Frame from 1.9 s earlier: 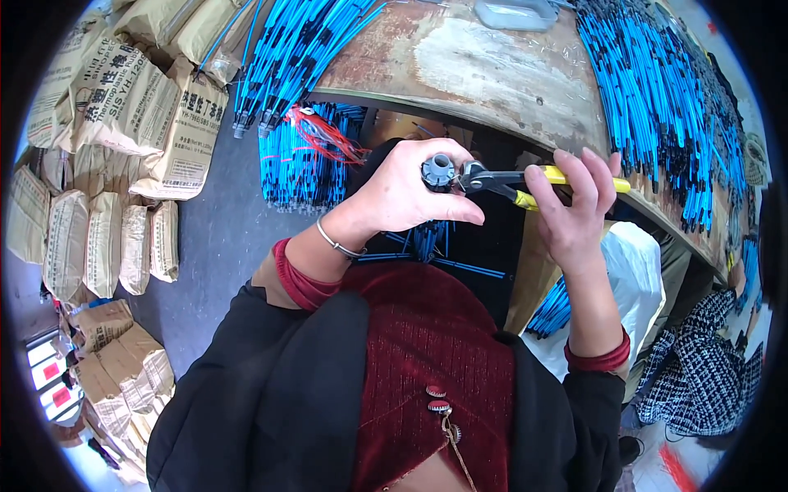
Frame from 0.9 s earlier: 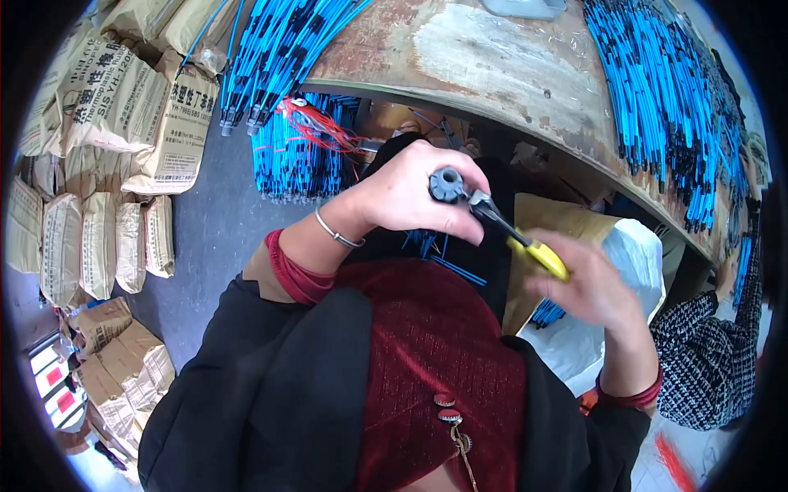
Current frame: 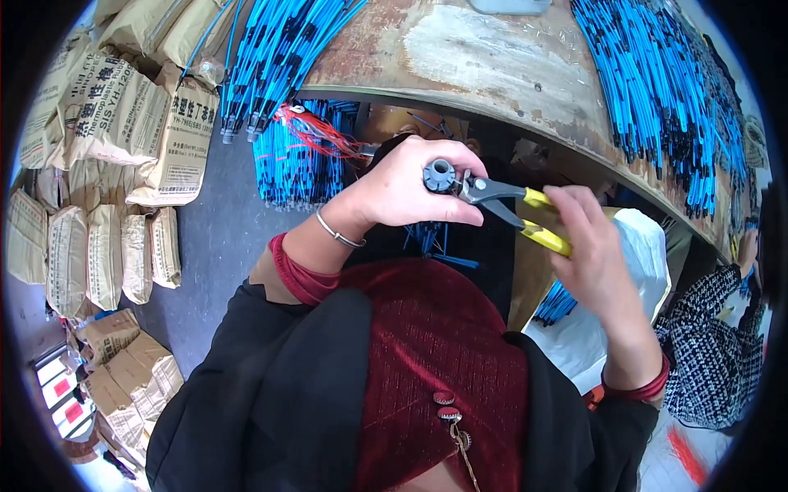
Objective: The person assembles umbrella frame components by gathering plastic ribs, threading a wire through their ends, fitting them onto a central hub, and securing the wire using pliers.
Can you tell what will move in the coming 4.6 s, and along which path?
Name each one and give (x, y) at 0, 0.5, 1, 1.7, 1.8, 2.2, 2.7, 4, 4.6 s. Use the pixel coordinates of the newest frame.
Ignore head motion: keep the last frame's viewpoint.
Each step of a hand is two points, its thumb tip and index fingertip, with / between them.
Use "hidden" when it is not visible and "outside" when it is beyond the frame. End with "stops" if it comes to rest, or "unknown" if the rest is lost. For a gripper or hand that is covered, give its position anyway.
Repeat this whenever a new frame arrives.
yellow-handled pliers: (517, 207) (516, 215) (522, 229) (550, 209) (542, 208) (517, 197) (514, 236) (505, 243) (501, 249)
bundle of blue umbrella ribs: (428, 229) (431, 233) (431, 236) (430, 202) (425, 199) (429, 222) (427, 243) (436, 244) (427, 250)
left hand: (471, 222)/(475, 183) (483, 215)/(483, 186) (480, 223)/(477, 196) (452, 188)/(474, 121) (439, 190)/(463, 115) (462, 210)/(464, 170) (469, 233)/(475, 185) (476, 238)/(472, 207) (454, 241)/(458, 216)
right hand: (528, 256)/(538, 200) (533, 266)/(526, 198) (539, 268)/(530, 252) (506, 251)/(502, 213) (515, 248)/(513, 198) (549, 202)/(535, 177) (539, 266)/(522, 223) (520, 293)/(513, 225) (516, 285)/(505, 245)

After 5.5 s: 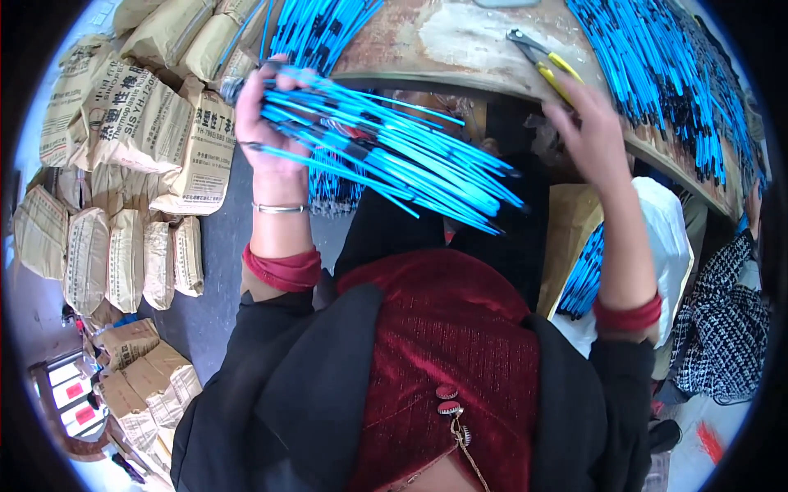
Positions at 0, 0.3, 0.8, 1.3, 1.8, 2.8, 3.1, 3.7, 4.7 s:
yellow-handled pliers: (543, 60) (555, 72) stops
bundle of blue umbrella ribs: (376, 145) (486, 179) (506, 217) (491, 239) (499, 206) (503, 185) (482, 179) (499, 176) (443, 184)
left hand: (265, 77)/(296, 60) (349, 101)/(383, 98) (400, 192)/(413, 161) (468, 219)/(476, 219) (457, 207)/(469, 198) (471, 192)/(476, 185) (464, 181)/(472, 171) (491, 187)/(486, 177) (427, 183)/(434, 172)
right hand: (549, 113)/(560, 79) (578, 198)/(579, 141) (520, 230)/(537, 198) (497, 231)/(507, 218) (507, 194)/(523, 168) (495, 165)/(520, 143) (478, 181)/(498, 150) (498, 174)/(513, 149) (487, 221)/(517, 120)

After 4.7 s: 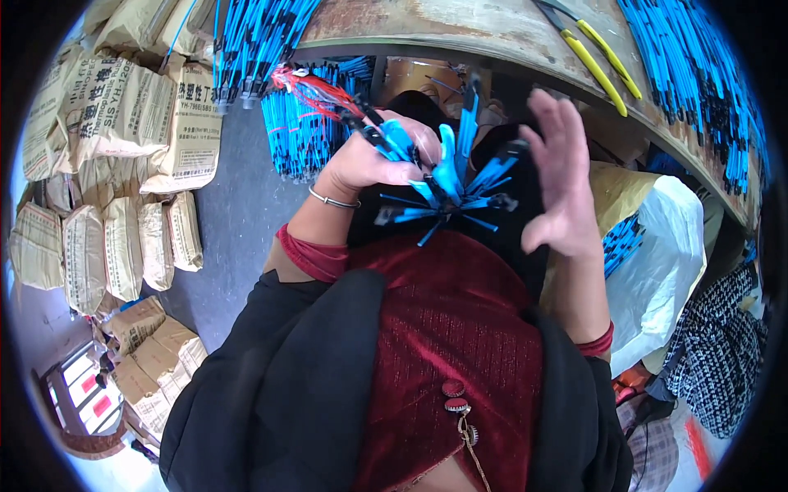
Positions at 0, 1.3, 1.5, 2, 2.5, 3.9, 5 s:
bundle of blue umbrella ribs: (443, 178) (453, 181) (444, 212) (441, 204) (439, 200) (518, 151) (488, 166)
left hand: (423, 178)/(432, 161) (442, 194)/(448, 175) (435, 218)/(454, 198) (413, 216)/(450, 191) (424, 221)/(462, 193) (516, 176)/(512, 145) outside
right hand: (494, 229)/(539, 103) (463, 193)/(463, 170) (474, 221)/(462, 194) (456, 239)/(444, 197) (459, 209)/(462, 177) (491, 180)/(518, 155) (481, 187)/(500, 167)

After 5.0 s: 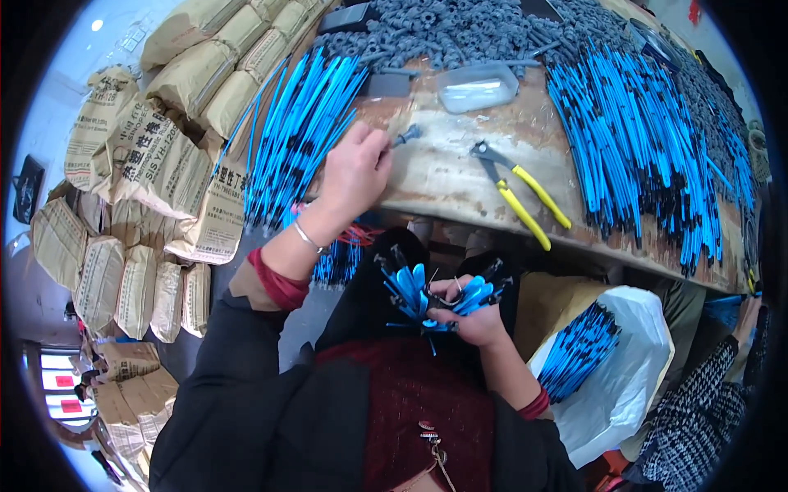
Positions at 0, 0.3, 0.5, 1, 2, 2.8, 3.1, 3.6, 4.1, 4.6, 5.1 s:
bundle of blue umbrella ribs: (437, 299) (427, 313) (424, 316) (400, 323) (406, 324) (422, 340) (429, 344) (433, 345) (429, 349) (423, 344) (413, 317)
gray plastic hub: (408, 134) (413, 135) (417, 146) (398, 301) (413, 306) (418, 324) (424, 327) (434, 321) (429, 333) (422, 330) (415, 307)
left hand: (391, 141)/(385, 135) (400, 147)/(399, 133) (402, 166)/(407, 138) (388, 310)/(409, 283) (385, 310)/(407, 300) (415, 333)/(421, 315) (417, 340)/(424, 321) (427, 335)/(430, 314) (418, 336)/(432, 310) (416, 314)/(436, 278) (402, 333)/(403, 298)
right hand: (431, 315)/(446, 300) (422, 328)/(440, 313) (418, 333)/(435, 317) (403, 335)/(415, 317) (408, 327)/(426, 303) (445, 338)/(440, 316) (440, 357)/(440, 341) (434, 338)/(444, 327) (426, 350)/(432, 324) (425, 346)/(405, 302) (404, 332)/(417, 287)

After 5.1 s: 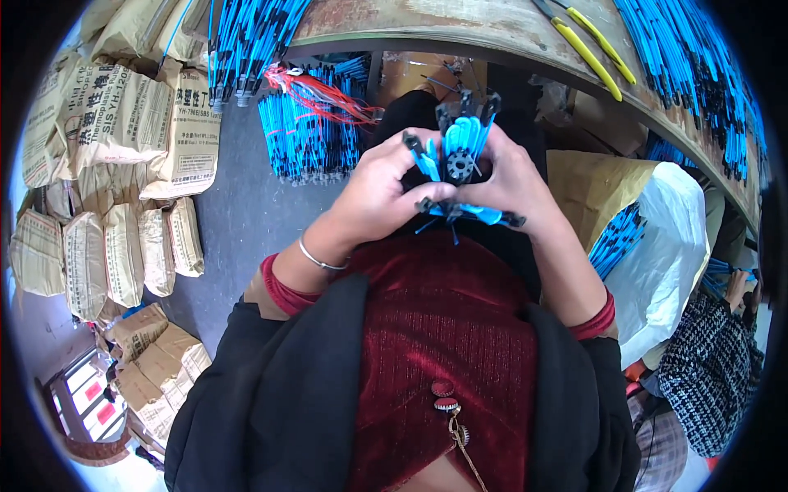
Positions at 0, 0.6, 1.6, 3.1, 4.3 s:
yellow-handled pliers: (579, 33) (579, 33) (579, 33) (579, 33) (535, 196)
bundle of blue umbrella ribs: (458, 178) (450, 168) (469, 166) (484, 168) (478, 175)
left hand: (447, 200)/(446, 150) (460, 184)/(442, 162) (475, 177)/(467, 135) (480, 193)/(482, 163) (483, 208)/(489, 169)
right hand: (447, 201)/(456, 141) (459, 186)/(464, 157) (481, 179)/(477, 163) (539, 153)/(545, 157) (552, 202)/(554, 177)

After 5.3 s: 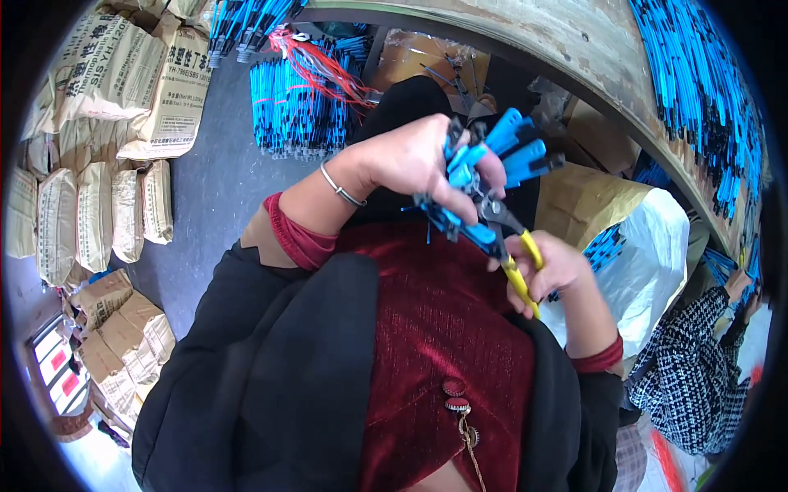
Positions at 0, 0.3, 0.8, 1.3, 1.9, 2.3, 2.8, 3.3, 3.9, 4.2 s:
yellow-handled pliers: (512, 251) (516, 206) (512, 203) (513, 205) (513, 211) (518, 217) (517, 213) (505, 211) (536, 168) (642, 121)
bundle of blue umbrella ribs: (475, 178) (468, 161) (462, 152) (467, 156) (476, 162) (476, 165) (475, 162) (469, 155) (467, 136) outside
gray plastic hub: (472, 184) (462, 163) (453, 154) (458, 160) (469, 169) (470, 171) (468, 168) (462, 164) hidden hidden
left hand: (472, 223)/(491, 192) (464, 208)/(483, 173) (462, 194)/(472, 164) (469, 203)/(484, 168) (477, 209)/(483, 174) (481, 206)/(480, 171) (479, 202)/(477, 168) (470, 204)/(476, 169) (481, 165)/(484, 128) unknown
right hand: (526, 297)/(490, 251) (523, 253)/(532, 192) (514, 266)/(517, 199) (518, 276)/(505, 209) (530, 248)/(530, 182) (544, 246)/(529, 191) (528, 243)/(519, 192) (517, 232)/(509, 186) (574, 208)/(557, 157) (629, 172)/(650, 122)

